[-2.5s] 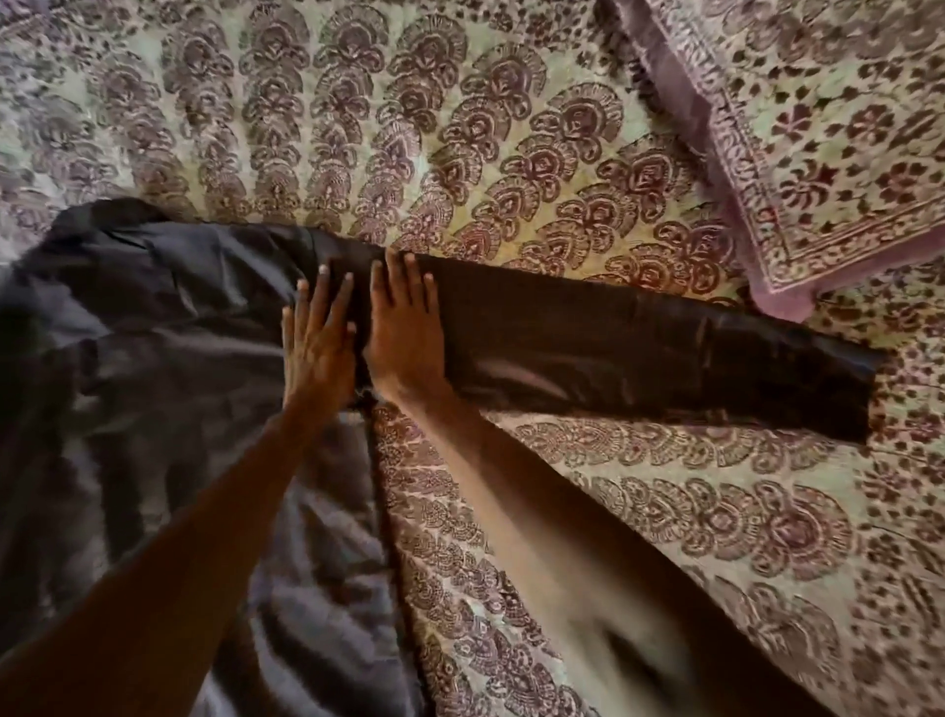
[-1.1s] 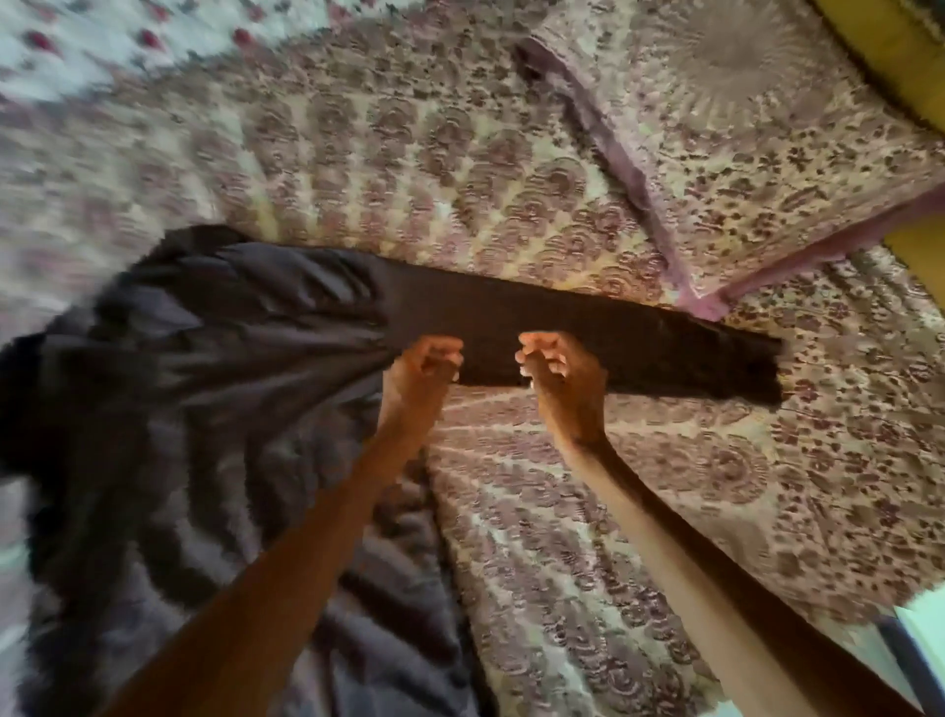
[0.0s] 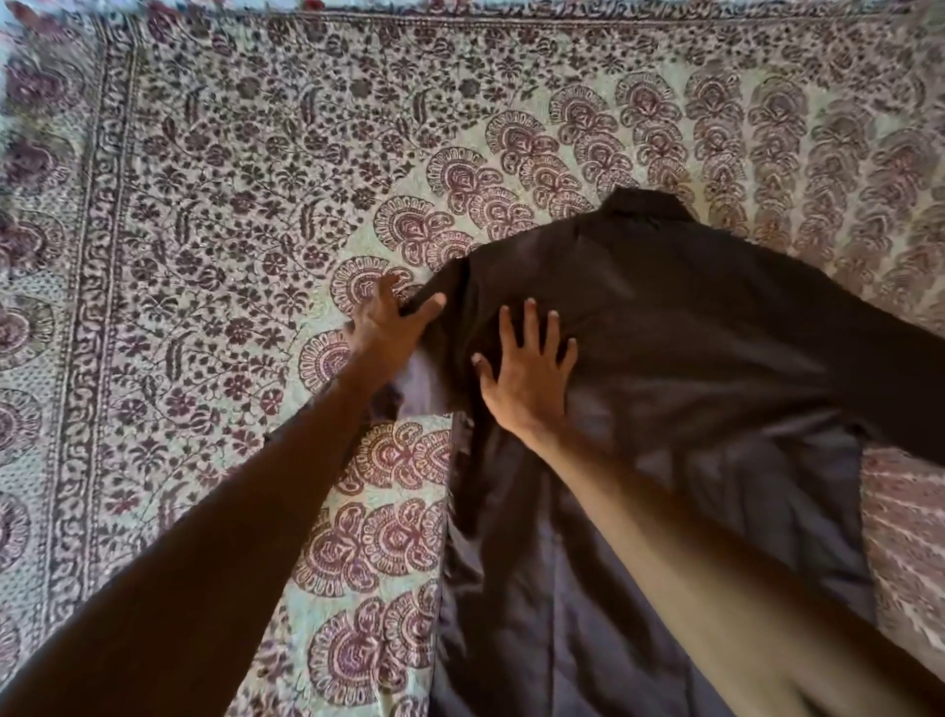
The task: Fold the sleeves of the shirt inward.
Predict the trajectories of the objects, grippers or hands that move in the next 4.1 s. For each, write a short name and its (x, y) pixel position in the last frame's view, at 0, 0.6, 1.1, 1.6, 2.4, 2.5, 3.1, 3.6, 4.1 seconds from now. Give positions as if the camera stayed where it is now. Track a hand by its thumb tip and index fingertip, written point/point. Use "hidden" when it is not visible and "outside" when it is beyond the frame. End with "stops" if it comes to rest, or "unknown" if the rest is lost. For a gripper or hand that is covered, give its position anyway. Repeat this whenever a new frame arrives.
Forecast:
dark brown long-sleeved shirt: (657, 451) (658, 437) (638, 450) (609, 468) (544, 474) (540, 467) (624, 446) stops
left hand: (449, 295)/(405, 289) (417, 305)/(397, 298) unknown
right hand: (478, 359)/(506, 313) (472, 336)/(508, 302) (431, 333)/(502, 292) (348, 331)/(397, 301) (300, 344)/(375, 325) (298, 348)/(371, 327) (383, 328)/(417, 295) (457, 327)/(477, 293) (428, 311)/(443, 276)

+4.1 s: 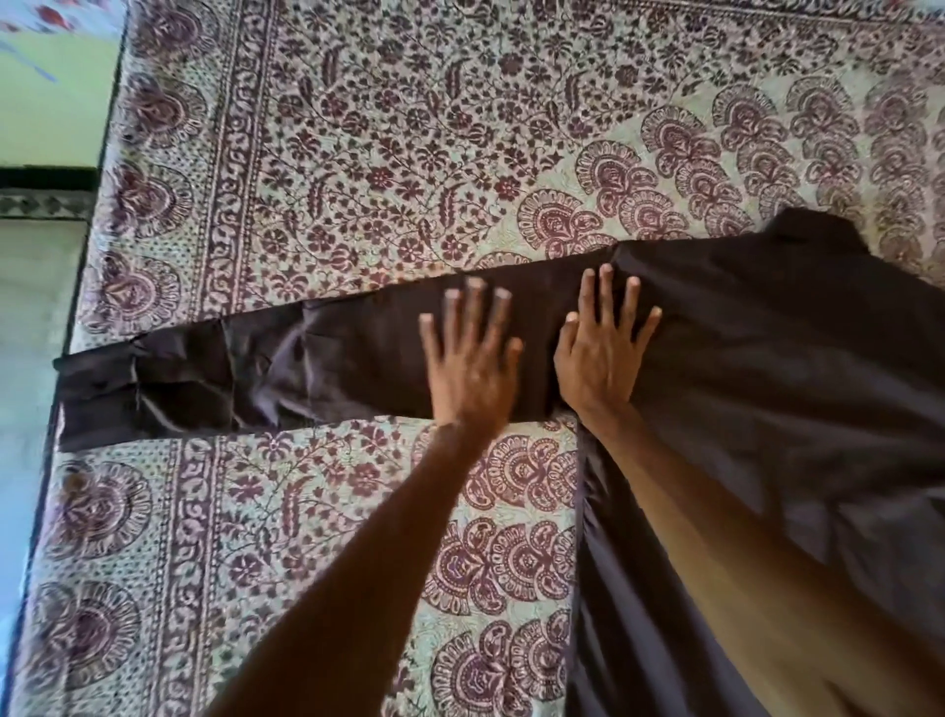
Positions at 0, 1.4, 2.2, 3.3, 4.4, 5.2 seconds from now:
dark brown long-sleeved shirt: (790, 466) (790, 466) (913, 532) (885, 577) (927, 623) (923, 598)
left hand: (509, 339)/(492, 291) (548, 444)/(533, 479) (788, 469)/(782, 471) outside outside/(662, 703) (476, 394)/(471, 316)
right hand: (573, 320)/(590, 283) (635, 279)/(620, 240) (797, 284)/(793, 280) (737, 716)/outside (768, 691)/(770, 679) (651, 435)/(635, 426)

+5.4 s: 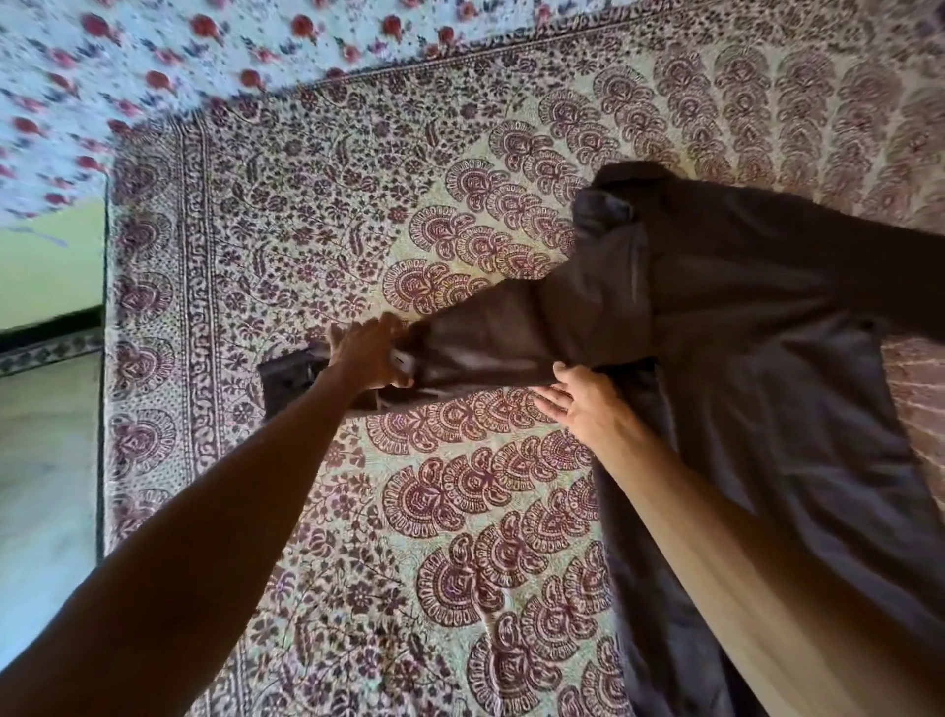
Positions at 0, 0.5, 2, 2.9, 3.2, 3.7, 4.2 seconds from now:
dark brown long-sleeved shirt: (760, 407) (752, 447) (782, 426) (757, 420) (747, 415) (738, 408) (728, 381)
left hand: (409, 387)/(393, 326) (631, 549)/(626, 527) (682, 659)/(678, 662) (649, 654)/(675, 686) outside (624, 407)/(626, 408) (596, 217)/(576, 180)
right hand: (550, 371)/(547, 372) (690, 369)/(692, 371) outside outside outside/(745, 706) (703, 418)/(708, 433) (671, 314)/(690, 318)

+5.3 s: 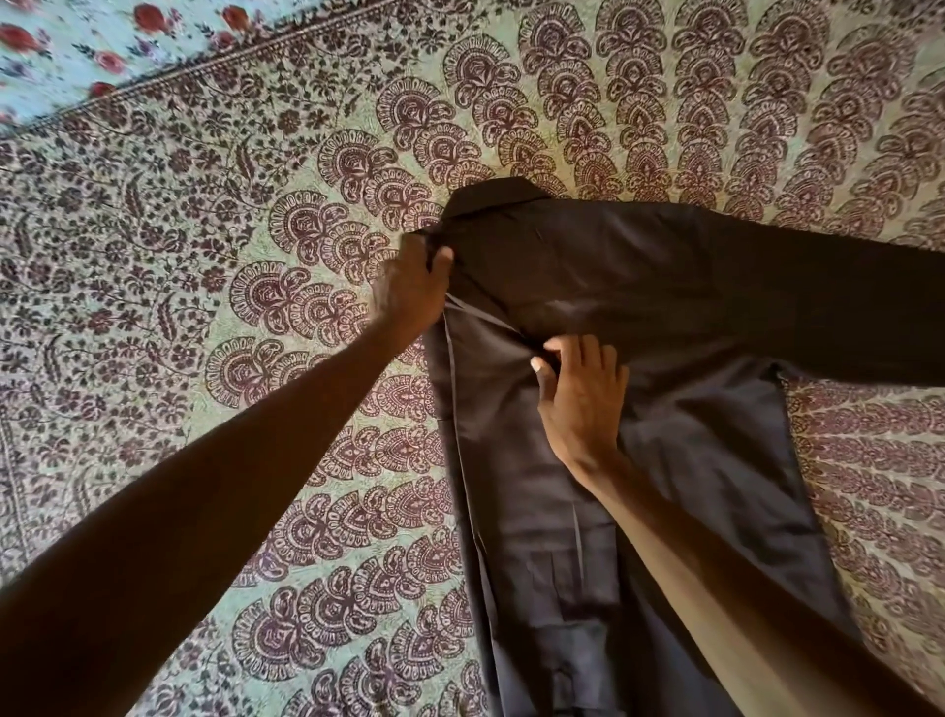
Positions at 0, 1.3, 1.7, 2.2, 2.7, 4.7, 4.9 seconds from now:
dark brown long-sleeved shirt: (613, 444) (618, 458) (618, 458) (618, 458) (618, 458) (558, 466) (555, 472)
left hand: (441, 251)/(419, 247) (490, 475)/(479, 429) (506, 625)/(506, 575) outside (600, 683)/(599, 640) (561, 303)/(551, 287) (627, 440)/(591, 439)
right hand: (541, 361)/(552, 352) (511, 537)/(529, 471) (557, 672)/(578, 605) outside (747, 697)/(776, 662) (601, 533)/(614, 482) (626, 617)/(640, 573)

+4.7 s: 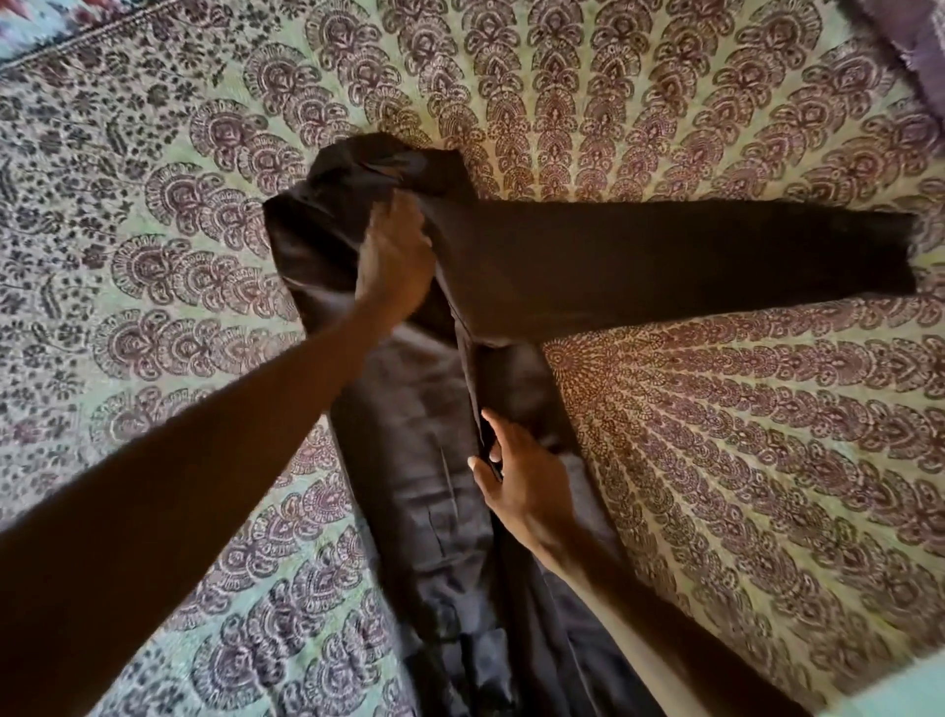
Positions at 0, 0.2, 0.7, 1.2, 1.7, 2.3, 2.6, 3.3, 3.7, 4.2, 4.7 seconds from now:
dark brown long-sleeved shirt: (450, 407) (451, 410) (455, 405) (451, 404) (438, 417) (437, 416) (438, 411) (453, 392) (446, 379) (445, 361) (444, 359)
left hand: (422, 246)/(415, 233) (491, 367)/(462, 371) (472, 443)/(470, 459) (500, 513)/(481, 515) (514, 367)/(522, 320) (417, 354)/(405, 350) (425, 347)/(443, 361) (466, 405)/(461, 403) (429, 425)/(427, 418) (452, 448)/(434, 439) (459, 482)/(435, 467)
right hand: (471, 455)/(487, 409) (507, 531)/(520, 491) (521, 606)/(523, 563) (520, 646)/(531, 610) (671, 354)/(678, 308) (624, 424)/(614, 410) (670, 368)/(665, 306) (602, 601)/(592, 595) (573, 638)/(581, 630) (582, 694)/(600, 683) (584, 699)/(615, 668)

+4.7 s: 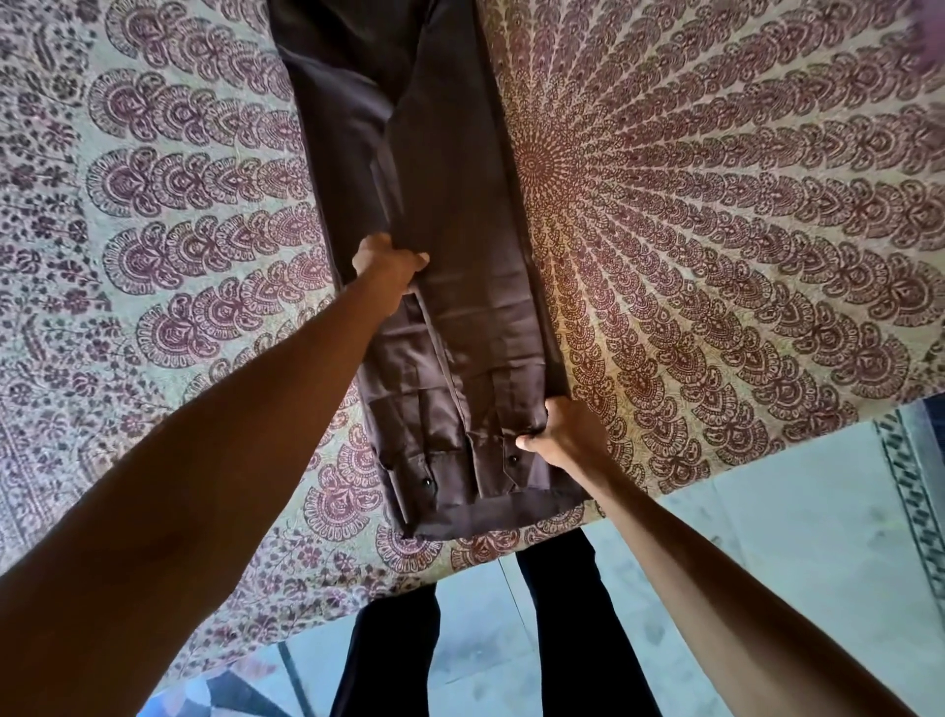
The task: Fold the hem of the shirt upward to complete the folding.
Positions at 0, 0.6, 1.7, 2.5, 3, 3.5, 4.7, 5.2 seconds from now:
dark brown long-sleeved shirt: (428, 210) (441, 260) (441, 260) (444, 253) (445, 252) (440, 249) (439, 253) (432, 244)
left hand: (430, 256)/(409, 247) (424, 180)/(407, 125) (360, 45)/(321, 10) outside outside outside (418, 44)/(404, 38) (461, 159)/(468, 144)
right hand: (515, 438)/(544, 423) (480, 185)/(468, 122) (407, 31)/outside (399, 9)/outside (396, 22)/outside (389, 25)/outside outside outside

